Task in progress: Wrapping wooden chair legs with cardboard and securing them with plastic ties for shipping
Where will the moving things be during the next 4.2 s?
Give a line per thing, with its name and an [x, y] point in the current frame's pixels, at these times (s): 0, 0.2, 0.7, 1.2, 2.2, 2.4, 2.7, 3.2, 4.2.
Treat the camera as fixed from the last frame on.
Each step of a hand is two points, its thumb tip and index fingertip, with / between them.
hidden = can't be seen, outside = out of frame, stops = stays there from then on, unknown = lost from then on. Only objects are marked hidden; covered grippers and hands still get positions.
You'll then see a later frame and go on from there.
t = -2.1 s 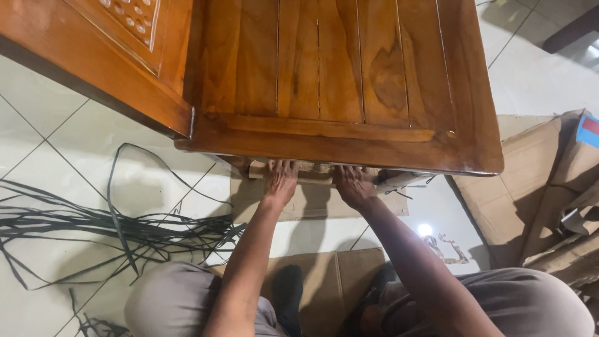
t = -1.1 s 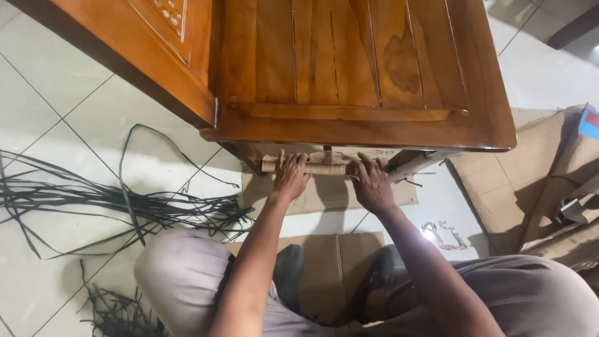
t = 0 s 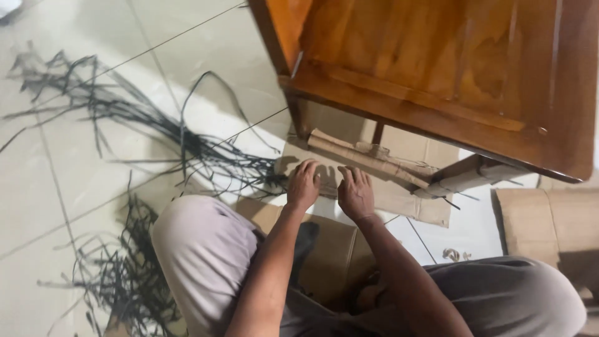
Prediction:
short black plastic tie: hidden hidden hidden hidden [273, 207] [268, 209] [286, 211] [278, 223] [255, 230]
left hand: [318, 177]/[321, 165] [295, 192]/[297, 184] [254, 225]/[252, 218] [232, 232]/[228, 227] [265, 217]/[263, 206] [284, 223]/[284, 211] [285, 224]/[287, 221] [265, 212]/[268, 212] [201, 237]/[207, 230]
right hand: [343, 183]/[338, 167] [321, 187]/[316, 177] [296, 205]/[294, 200] [296, 222]/[296, 218] [275, 204]/[279, 207] [265, 193]/[261, 208] [269, 211]/[269, 206] [283, 229]/[286, 226] [297, 221]/[300, 220]

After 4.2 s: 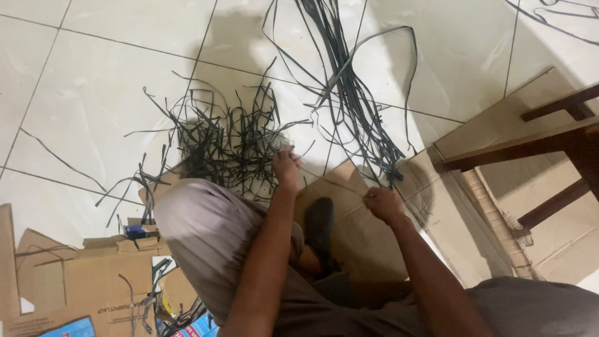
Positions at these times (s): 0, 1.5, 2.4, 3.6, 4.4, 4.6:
short black plastic tie: [328, 180] [340, 187] [346, 197] [401, 219] [397, 210] [408, 189]
bunch of short black plastic ties: [251, 136] [245, 122] [274, 43] [362, 159] [385, 161] [385, 161]
short black plastic tie: hidden hidden hidden hidden [354, 118] [370, 113]
left hand: [284, 148]/[292, 146] [242, 129]/[235, 127] [261, 56]/[258, 43] [332, 142]/[326, 141] [355, 115]/[349, 114] [373, 111]/[366, 109]
right hand: [366, 203]/[367, 203] [352, 206]/[350, 202] [364, 208]/[361, 203] [404, 226]/[402, 221] [402, 218]/[398, 212] [401, 202]/[401, 196]

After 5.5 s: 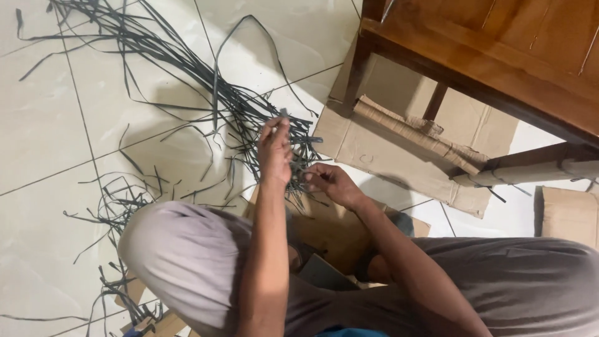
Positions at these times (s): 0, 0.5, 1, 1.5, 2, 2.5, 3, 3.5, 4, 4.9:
rolled cardboard strip: [416, 136] [416, 136] [416, 136] [416, 136] [416, 136] [416, 136] [416, 136] [416, 136] [430, 138] [412, 146]
short black plastic tie: [305, 170] [326, 199] [329, 197] [329, 200] [321, 182] [328, 164] [371, 161] [438, 160] [459, 177] [449, 175]
short black plastic tie: [285, 120] [241, 142] [259, 162] [259, 157] [265, 139] [318, 141] hidden hidden hidden hidden
left hand: [285, 120]/[284, 119] [248, 136]/[245, 134] [260, 169]/[260, 175] [260, 159]/[259, 163] [271, 137]/[267, 139] [326, 145]/[321, 149] [376, 152]/[373, 152] [441, 164]/[435, 166] [477, 159]/[471, 157] [449, 165]/[460, 156]
right hand: [307, 178]/[303, 177] [327, 201]/[327, 201] [330, 200]/[330, 199] [331, 201]/[331, 200] [327, 185]/[324, 184] [334, 162]/[333, 166] [375, 171]/[375, 172] [441, 182]/[448, 175] [450, 184]/[443, 188] [458, 177]/[453, 180]

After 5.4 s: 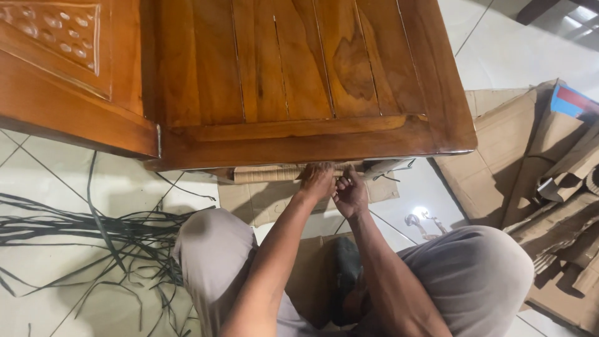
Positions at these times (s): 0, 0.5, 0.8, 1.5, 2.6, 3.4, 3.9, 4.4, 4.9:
short black plastic tie: [336, 178] [341, 179] [343, 177] [351, 177] [351, 175] [347, 174] [349, 180] [350, 178] [354, 175]
left hand: [332, 176]/[330, 170] [346, 163]/[338, 170] [343, 168]/[342, 170] [351, 172]/[351, 169] [349, 178]/[352, 176] [345, 167]/[350, 167] [351, 178]/[349, 174] [347, 175]/[351, 172] [349, 173]/[351, 169]
right hand: [350, 168]/[351, 177] [341, 171]/[342, 175] [345, 168]/[345, 179] [348, 184]/[351, 190] [352, 181]/[354, 180] [348, 179]/[347, 180] [353, 182]/[351, 183] [351, 177]/[352, 183] [356, 176]/[355, 183]

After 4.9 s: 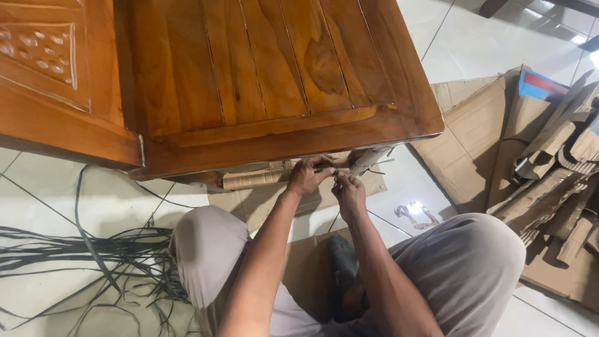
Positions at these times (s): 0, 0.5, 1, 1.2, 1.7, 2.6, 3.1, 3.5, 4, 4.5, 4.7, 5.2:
left hand: [331, 170]/[334, 165] [332, 165]/[332, 166] [329, 163]/[318, 168] [326, 159]/[317, 166] [328, 158]/[322, 166] [330, 169]/[327, 163] [331, 169]/[329, 162] [332, 168]/[331, 166] [330, 166]/[332, 163] [332, 166]/[332, 164] [330, 167]/[325, 162] [332, 169]/[325, 162]
right hand: [340, 172]/[340, 178] [335, 173]/[336, 178] [334, 177]/[332, 185] [333, 178]/[331, 185] [335, 180]/[331, 185] [332, 179]/[330, 180] [342, 184]/[340, 175] [331, 178]/[331, 178] [333, 174]/[331, 176] [334, 178]/[331, 183] [326, 183]/[332, 175] [329, 176]/[328, 174]

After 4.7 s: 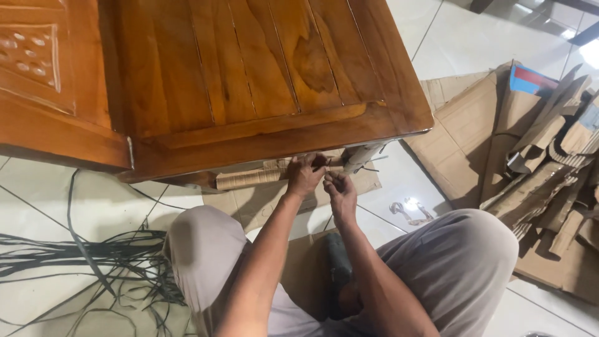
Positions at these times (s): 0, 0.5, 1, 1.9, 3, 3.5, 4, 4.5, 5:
right hand: [325, 182]/[330, 174] [328, 175]/[327, 173] [329, 172]/[326, 172] [331, 172]/[330, 168] [332, 172]/[329, 171] [330, 172]/[331, 174] [327, 175]/[328, 179] stops

